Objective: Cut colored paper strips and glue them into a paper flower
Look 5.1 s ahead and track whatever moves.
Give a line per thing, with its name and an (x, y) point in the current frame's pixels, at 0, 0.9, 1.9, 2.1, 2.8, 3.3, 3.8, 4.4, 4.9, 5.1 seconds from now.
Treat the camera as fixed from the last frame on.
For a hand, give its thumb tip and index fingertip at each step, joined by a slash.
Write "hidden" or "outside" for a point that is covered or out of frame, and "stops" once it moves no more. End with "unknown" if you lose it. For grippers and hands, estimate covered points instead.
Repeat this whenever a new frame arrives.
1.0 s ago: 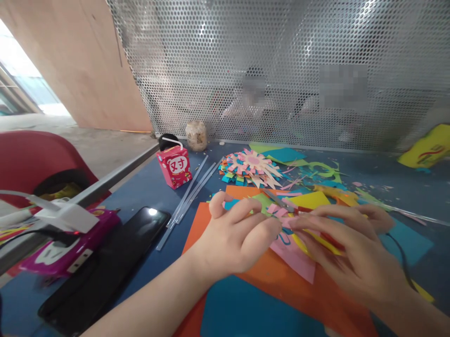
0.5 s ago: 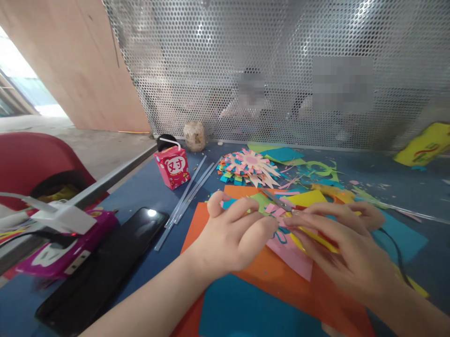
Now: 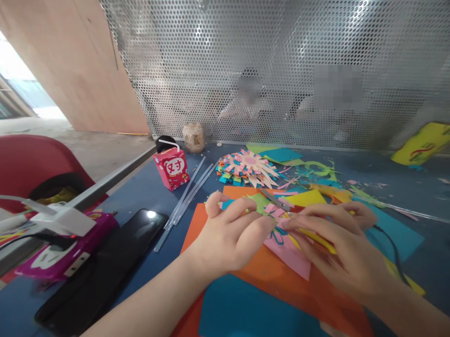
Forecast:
green, blue and pink paper flower: (274, 223) (275, 227) (276, 238) (276, 239) (274, 240) (275, 239) (273, 217) (276, 220) stops
left hand: (257, 220)/(267, 229) (273, 225)/(253, 202) (276, 238)/(260, 212) (276, 239)/(261, 213) (275, 242)/(262, 215) (276, 239)/(260, 213) (256, 223)/(267, 216) (253, 226)/(277, 229) stops
right hand: (299, 231)/(285, 224) (310, 213)/(301, 195) (291, 217)/(288, 217) (289, 218)/(288, 219) (285, 220)/(287, 224) (291, 211)/(285, 202) (294, 217)/(293, 203) (300, 237)/(286, 226) (298, 236)/(285, 222) (297, 233)/(286, 220)

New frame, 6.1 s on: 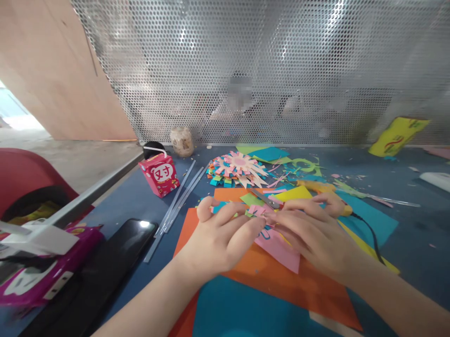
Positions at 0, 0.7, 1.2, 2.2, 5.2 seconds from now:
green, blue and pink paper flower: (263, 218) (263, 218) (262, 219) (260, 229) (233, 223)
yellow hot glue gun: (323, 189) (323, 189) (323, 189) (323, 189) (299, 182)
left hand: (250, 223)/(259, 222) (250, 221)/(258, 221) (246, 221)/(257, 221) (264, 223)/(243, 209) (245, 200)/(242, 202)
right hand: (282, 231)/(267, 219) (281, 231)/(265, 222) (283, 232)/(264, 221) (285, 209)/(276, 194) (300, 195)/(305, 185)

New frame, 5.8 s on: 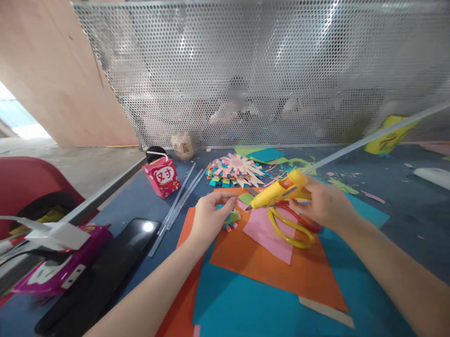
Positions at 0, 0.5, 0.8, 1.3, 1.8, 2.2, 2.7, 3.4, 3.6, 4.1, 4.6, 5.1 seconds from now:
green, blue and pink paper flower: (230, 218) (230, 218) (230, 218) (230, 218) (230, 218) (230, 218) (230, 218) (230, 218) (230, 218) (225, 219) (229, 222) (234, 228)
yellow hot glue gun: (281, 189) (281, 189) (282, 188) (281, 186) (297, 165) (311, 180) (312, 182) (316, 189) stops
small pink paper strip: (240, 205) (240, 204) (239, 203) (239, 203) (238, 200) (239, 200) (240, 200) (260, 219) (262, 221) (265, 213) stops
left hand: (238, 198)/(237, 200) (237, 197)/(237, 199) (238, 197)/(237, 198) (236, 196)/(236, 198) (234, 193)/(234, 194) (236, 193)/(227, 195) (236, 194)/(229, 197) (259, 217)/(255, 222) (262, 218)/(257, 223) (229, 216)/(214, 209) (233, 226)/(217, 217) (235, 220)/(221, 217)
right hand: (290, 195)/(290, 187) (292, 194)/(290, 188) (294, 194)/(291, 190) (297, 191)/(294, 191) (296, 183)/(308, 169) (306, 184)/(313, 184) unknown

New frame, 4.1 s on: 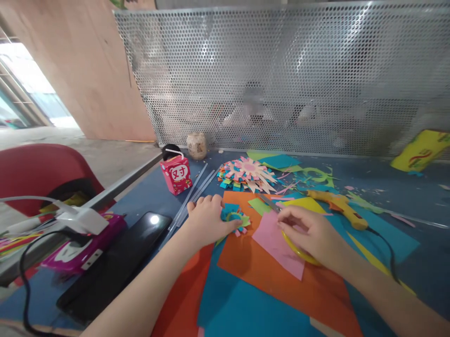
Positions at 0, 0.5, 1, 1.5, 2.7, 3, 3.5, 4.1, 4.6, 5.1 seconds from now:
green, blue and pink paper flower: (235, 222) (239, 226) (244, 232) (247, 238) (250, 257) (256, 250) (253, 244) (265, 221) (274, 234) (273, 234)
small pink paper strip: (278, 222) (278, 224) (278, 223) (278, 223) (281, 222) (280, 223) (284, 220) (304, 199) (305, 232) (297, 239)
left hand: (240, 219)/(225, 211) (243, 230)/(227, 220) (245, 224)/(230, 219) (251, 238)/(233, 225) (263, 258)/(247, 245) (266, 252)/(247, 242) (256, 247)/(250, 237) (252, 219)/(255, 229) (256, 239)/(256, 256) (255, 240)/(259, 255)
right hand: (280, 222)/(280, 227) (279, 222)/(279, 229) (279, 221)/(279, 227) (277, 222)/(278, 227) (283, 217)/(286, 218) (282, 221)/(284, 221) (287, 216)/(289, 216) (309, 197)/(312, 200) (306, 233)/(300, 231) (298, 239)/(290, 237)

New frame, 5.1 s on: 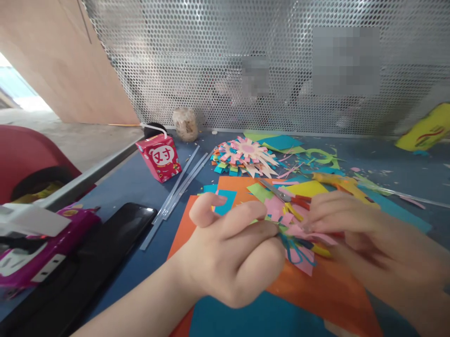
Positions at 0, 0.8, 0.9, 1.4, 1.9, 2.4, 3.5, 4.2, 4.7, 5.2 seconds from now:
green, blue and pink paper flower: (287, 234) (285, 232) (286, 233) (284, 232) (284, 232) (283, 230) (280, 227) (277, 223) (276, 222) (281, 226)
small pink paper strip: (316, 238) (314, 251) (315, 252) (313, 247) (311, 245) (312, 247) hidden hidden hidden hidden
left hand: (260, 241)/(265, 257) (260, 239)/(269, 255) (259, 239)/(268, 255) (259, 238)/(267, 252) (261, 234)/(267, 248) (263, 231)/(265, 248) (260, 221)/(267, 233) (275, 226)/(272, 221) (281, 226)/(271, 220) (283, 222)/(273, 216)
right hand: (315, 236)/(309, 237) (326, 243)/(309, 233) (326, 240)/(308, 228) (320, 241)/(303, 232) (315, 242)/(297, 232) (311, 237)/(295, 223) (309, 238)/(291, 223) (299, 220)/(288, 199) (288, 218)/(287, 214) (291, 218)/(294, 219)

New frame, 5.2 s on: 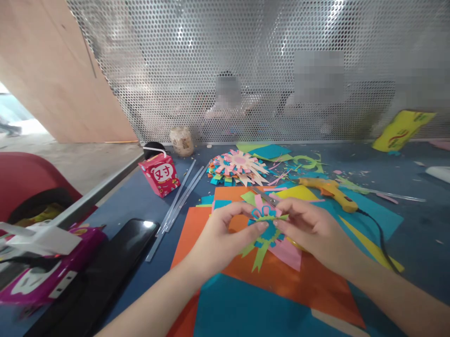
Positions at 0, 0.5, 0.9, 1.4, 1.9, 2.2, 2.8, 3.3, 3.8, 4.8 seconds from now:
green, blue and pink paper flower: (267, 227) (267, 227) (270, 223) (275, 238) (272, 239) (272, 239) (269, 237) (269, 223) (268, 220) (269, 228)
left hand: (268, 223)/(261, 219) (265, 223)/(256, 218) (267, 225)/(252, 203) (270, 241)/(257, 199) (269, 248)/(259, 202) (269, 247)/(261, 201) (266, 237)/(259, 203) (251, 208)/(250, 198) (264, 224)/(247, 193) (266, 232)/(248, 198)
right hand: (275, 220)/(277, 221) (275, 220)/(278, 221) (289, 227)/(284, 230) (297, 274)/(288, 274) (307, 290)/(282, 275) (302, 278)/(282, 271) (305, 258)/(277, 252) (285, 226)/(281, 226) (278, 214)/(279, 213) (271, 219)/(271, 203)

